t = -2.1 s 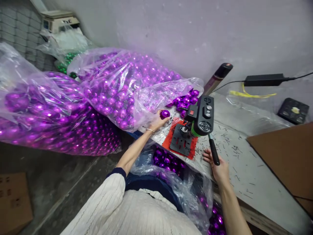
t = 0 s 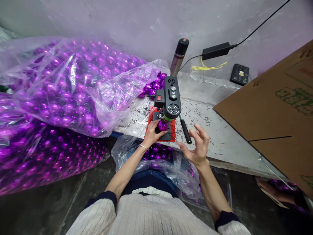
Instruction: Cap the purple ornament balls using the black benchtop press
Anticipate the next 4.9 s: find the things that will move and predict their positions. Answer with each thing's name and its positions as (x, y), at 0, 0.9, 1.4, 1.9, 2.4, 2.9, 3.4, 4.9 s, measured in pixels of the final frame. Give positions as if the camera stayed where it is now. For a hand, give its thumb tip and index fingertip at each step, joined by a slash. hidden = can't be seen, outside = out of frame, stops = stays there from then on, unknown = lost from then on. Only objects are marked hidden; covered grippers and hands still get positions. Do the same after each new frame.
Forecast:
purple ornament ball: hidden hidden hidden hidden hidden (141, 92) (141, 100) (154, 119)
black press lever: (186, 131) (180, 138) (180, 138) (189, 131) (186, 136) (185, 137) (185, 137) (188, 133)
left hand: (168, 132)/(163, 121) (168, 132)/(163, 121) (167, 132)/(162, 120) (167, 134)/(162, 121) (159, 162)/(160, 148) (143, 97)/(140, 90) (143, 103)/(141, 95) (157, 123)/(153, 115)
right hand: (178, 142)/(188, 129) (176, 137)/(172, 140) (176, 138)/(172, 141) (185, 126)/(179, 136) (182, 131)/(178, 139) (182, 131)/(177, 139) (182, 131)/(177, 140) (184, 127)/(179, 136)

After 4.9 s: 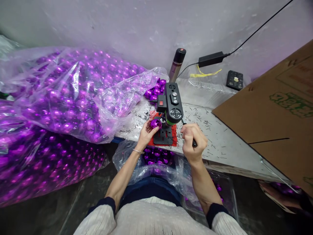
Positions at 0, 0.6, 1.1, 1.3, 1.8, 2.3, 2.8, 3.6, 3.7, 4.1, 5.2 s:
purple ornament ball: (155, 123) (159, 125) (159, 124) (160, 124) (148, 126) (160, 128) (164, 131) (165, 130) (164, 131) (163, 137) hidden
black press lever: (191, 136) (190, 137) (190, 137) (190, 137) (190, 137) (190, 136) (189, 138) (181, 142) (178, 142) (192, 136) (188, 141)
left hand: (159, 127)/(154, 120) (162, 131)/(156, 120) (162, 130)/(156, 118) (162, 130)/(157, 118) (149, 126)/(147, 121) (164, 135)/(158, 124) (168, 137)/(163, 124) (168, 137)/(163, 125) (168, 137)/(164, 124) (165, 144)/(163, 133) (146, 103)/(146, 102)
right hand: (186, 131)/(182, 140) (186, 131)/(182, 140) (185, 132)/(181, 140) (185, 132)/(181, 139) (186, 131)/(182, 140) (186, 131)/(181, 139) (184, 133)/(179, 140) (177, 142)/(173, 145) (177, 142)/(173, 145) (187, 130)/(182, 140) (184, 135)/(181, 144)

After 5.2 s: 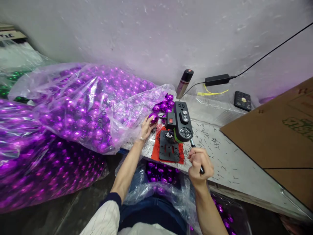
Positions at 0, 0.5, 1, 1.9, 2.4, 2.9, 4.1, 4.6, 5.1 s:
purple ornament ball: (153, 118) (163, 143) (170, 147) (164, 140) (171, 144) (171, 144) (171, 144) (163, 191) (163, 191)
black press lever: (199, 162) (202, 158) (202, 159) (200, 159) (201, 160) (200, 160) (192, 161) (198, 162) (198, 162)
left hand: (154, 116)/(153, 115) (167, 148)/(162, 138) (174, 154)/(170, 141) (166, 144)/(164, 136) (175, 152)/(170, 139) (174, 151)/(170, 139) (174, 153)/(170, 139) (163, 155)/(160, 140) (166, 118)/(164, 115)
right hand: (194, 155)/(190, 164) (198, 150)/(193, 160) (196, 152)/(191, 160) (195, 153)/(189, 160) (195, 153)/(189, 159) (194, 154)/(189, 161) (190, 160)/(184, 164) (194, 156)/(188, 164) (194, 156)/(188, 163)

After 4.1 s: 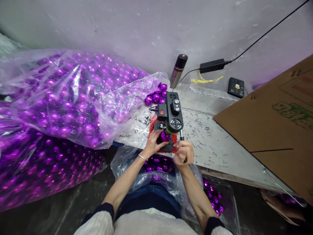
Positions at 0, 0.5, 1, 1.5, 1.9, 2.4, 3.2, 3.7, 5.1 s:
purple ornament ball: (165, 136) (158, 179) (158, 179) (158, 179) (158, 179) (158, 179) (158, 179) (158, 179) hidden
purple ornament ball: hidden hidden (157, 109) (148, 132) (162, 137) (166, 137) (165, 136) (165, 136) hidden
black press lever: (184, 151) (190, 151) (190, 152) (189, 149) (190, 150) (189, 150) (184, 151) (181, 150) (193, 147)
left hand: (168, 144)/(164, 130) (157, 147)/(154, 132) (160, 109)/(158, 106) (146, 130)/(148, 129) (166, 142)/(161, 131) (169, 142)/(165, 129) (169, 143)/(163, 131) (169, 142)/(163, 130) (157, 187)/(158, 181)
right hand: (183, 150)/(177, 154) (185, 145)/(180, 154) (186, 146)/(180, 153) (186, 144)/(180, 153) (185, 144)/(181, 152) (185, 145)/(180, 152) (182, 151)/(176, 153) (180, 150)/(175, 153) (169, 167)/(167, 161)

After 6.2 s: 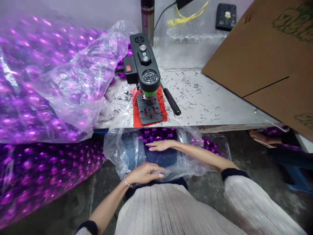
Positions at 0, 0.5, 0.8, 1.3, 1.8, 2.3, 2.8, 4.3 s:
purple ornament ball: hidden hidden hidden hidden hidden (114, 105) hidden (147, 107)
clear plastic collection bag: (154, 155) (146, 155) (148, 154) (151, 152) stops
large open bag of purple balls: (56, 84) (56, 84) (56, 84) (39, 86) (27, 87) (31, 86) stops
left hand: (164, 176)/(167, 174) (156, 170)/(149, 183) (152, 170)/(156, 160) (121, 101)/(119, 96) (79, 93)/(73, 80) (106, 102)/(104, 86) unknown

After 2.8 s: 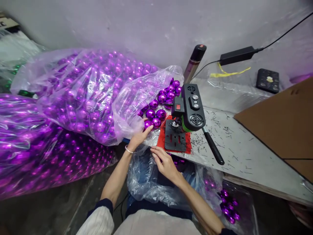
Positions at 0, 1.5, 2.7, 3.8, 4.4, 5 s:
purple ornament ball: hidden (174, 134) (177, 135) (170, 168) hidden hidden
purple ornament ball: (156, 123) (156, 123) (156, 123) (156, 123) (161, 125) (169, 131)
black press lever: (214, 148) (214, 148) (201, 153) (209, 150) (208, 151) (218, 147)
right hand: (154, 155)/(148, 149) (172, 173)/(167, 166) (199, 152)/(192, 154) (206, 146)/(198, 154) (202, 146)/(197, 154) (214, 137)/(206, 151)

